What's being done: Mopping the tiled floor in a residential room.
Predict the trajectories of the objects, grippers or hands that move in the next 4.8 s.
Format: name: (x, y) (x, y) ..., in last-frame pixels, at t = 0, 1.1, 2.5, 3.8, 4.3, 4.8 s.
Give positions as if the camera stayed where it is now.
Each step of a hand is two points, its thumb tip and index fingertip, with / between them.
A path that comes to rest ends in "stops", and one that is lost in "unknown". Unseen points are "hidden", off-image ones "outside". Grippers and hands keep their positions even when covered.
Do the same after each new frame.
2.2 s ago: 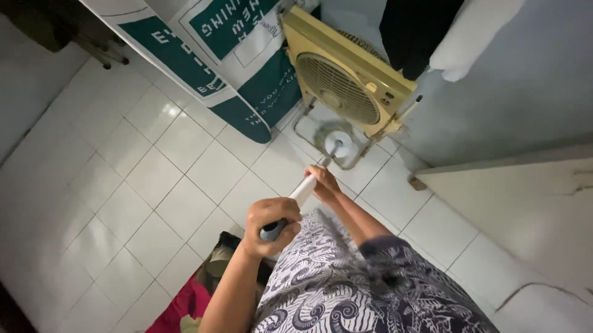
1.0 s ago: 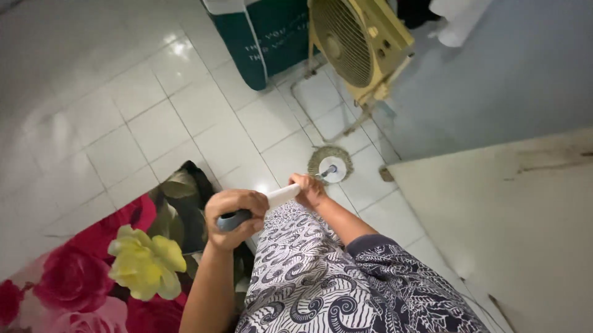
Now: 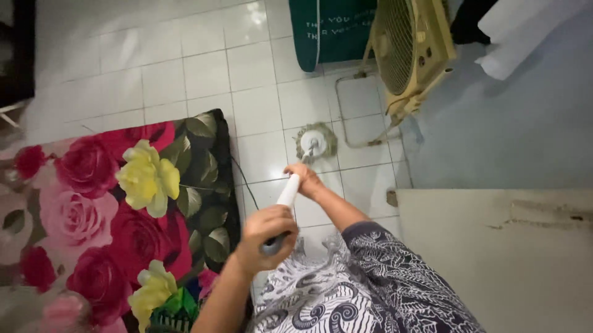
spin mop with white handle: (307, 159) (304, 163) (305, 129) (231, 243) (213, 232) outside
left hand: (292, 238)/(293, 234) (308, 228)/(305, 230) (319, 160)/(318, 159) outside (216, 277)/(213, 275) outside
right hand: (288, 183)/(284, 174) (293, 195)/(290, 190) (310, 197)/(319, 170) (240, 264)/(230, 262) (241, 265)/(230, 235) outside

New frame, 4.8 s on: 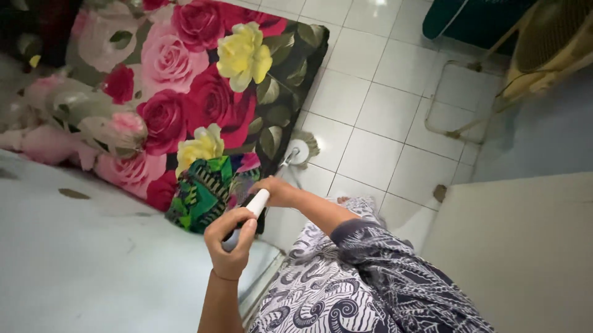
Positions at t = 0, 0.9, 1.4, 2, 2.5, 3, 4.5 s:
spin mop with white handle: (283, 166) (390, 241) (358, 276) (444, 327) outside (424, 274) outside
left hand: (252, 221)/(253, 220) (349, 323)/(349, 320) outside outside outside outside outside
right hand: (258, 204)/(252, 192) (349, 241)/(349, 229) (320, 272)/(318, 264) (392, 300)/(392, 293) (359, 327)/(360, 320) (375, 265)/(383, 255) (388, 323)/(390, 316)

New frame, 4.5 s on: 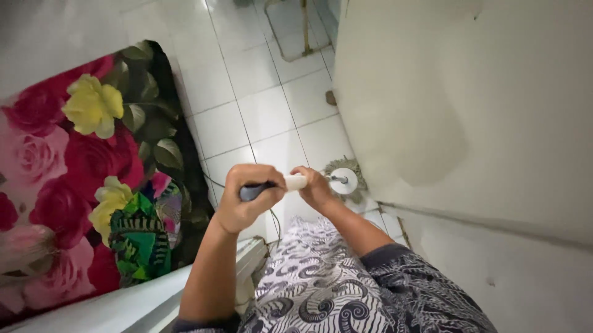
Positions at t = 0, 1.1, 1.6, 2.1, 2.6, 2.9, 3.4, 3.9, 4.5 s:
spin mop with white handle: (329, 179) (269, 184) (263, 175) (251, 121) (234, 147) (219, 208) (204, 152) (192, 197) (179, 221)
left hand: (280, 195)/(282, 194) (261, 251)/(263, 229) (285, 228)/(273, 232) (294, 169)/(291, 170) (261, 209)/(257, 208) (240, 286)/(232, 283) (243, 198)/(242, 194) (204, 264)/(197, 264) (210, 287)/(199, 288)
right hand: (297, 180)/(294, 173) (245, 220)/(247, 211) (267, 207)/(268, 199) (266, 156)/(265, 143) (254, 187)/(244, 173) (234, 245)/(235, 238) (241, 184)/(224, 168) (222, 226)/(202, 212) (213, 238)/(207, 236)

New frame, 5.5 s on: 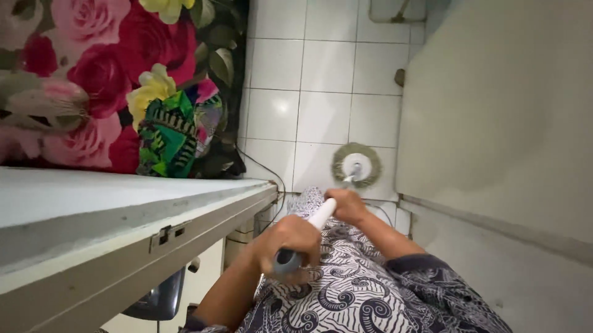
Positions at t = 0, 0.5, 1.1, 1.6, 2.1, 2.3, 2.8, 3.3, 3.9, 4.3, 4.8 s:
spin mop with white handle: (348, 180) (294, 210) (394, 254) (318, 228) (323, 167) (323, 207) (319, 166) (317, 236) (405, 269) (389, 300) (300, 326)
left hand: (308, 276)/(311, 263) outside outside outside (321, 252)/(318, 247) (318, 330)/(316, 320) (335, 272)/(336, 266) outside outside outside outside
right hand: (327, 207)/(325, 201) (270, 235)/(268, 228) (349, 254)/(350, 251) (291, 243)/(290, 238) (302, 188)/(302, 175) (292, 228)/(294, 224) (305, 198)/(307, 190) (290, 263)/(292, 257) (354, 269)/(359, 262) (341, 277)/(345, 271) (287, 304)/(293, 299)

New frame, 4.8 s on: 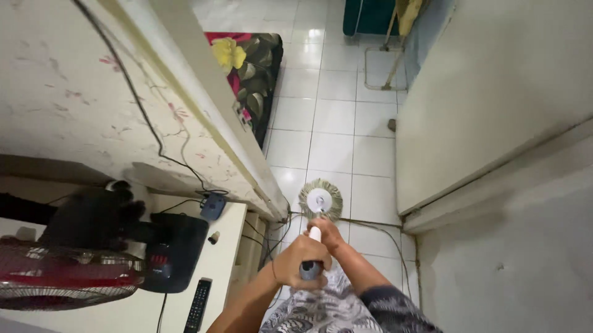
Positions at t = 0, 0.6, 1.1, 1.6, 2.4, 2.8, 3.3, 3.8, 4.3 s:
spin mop with white handle: (321, 210) (395, 287) (327, 309) (324, 332) outside outside outside (317, 303) (318, 200)
left hand: (323, 281)/(323, 270) outside outside outside outside outside outside outside (321, 269)/(321, 266)
right hand: (304, 235)/(310, 232) (373, 290)/(373, 289) (303, 321)/(304, 302) outside/(302, 329) outside outside outside (293, 302)/(299, 300) (309, 225)/(306, 219)

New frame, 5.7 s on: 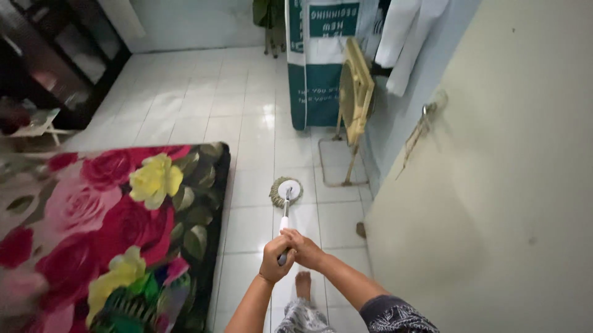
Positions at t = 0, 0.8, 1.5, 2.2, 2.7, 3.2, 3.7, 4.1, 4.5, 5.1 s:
spin mop with white handle: (285, 211) (288, 117) (282, 68) (277, 81) (271, 162) (303, 233) outside outside outside outside
left hand: (293, 250)/(292, 248) (312, 120)/(311, 119) (308, 75)/(305, 79) (304, 85)/(300, 88) (294, 163)/(292, 164) (339, 268)/(332, 265) outside outside outside unknown
right hand: (286, 253)/(281, 232) (301, 147)/(295, 131) outside (305, 103)/(300, 89) (283, 193)/(275, 182) (303, 258)/(302, 251) outside outside outside outside

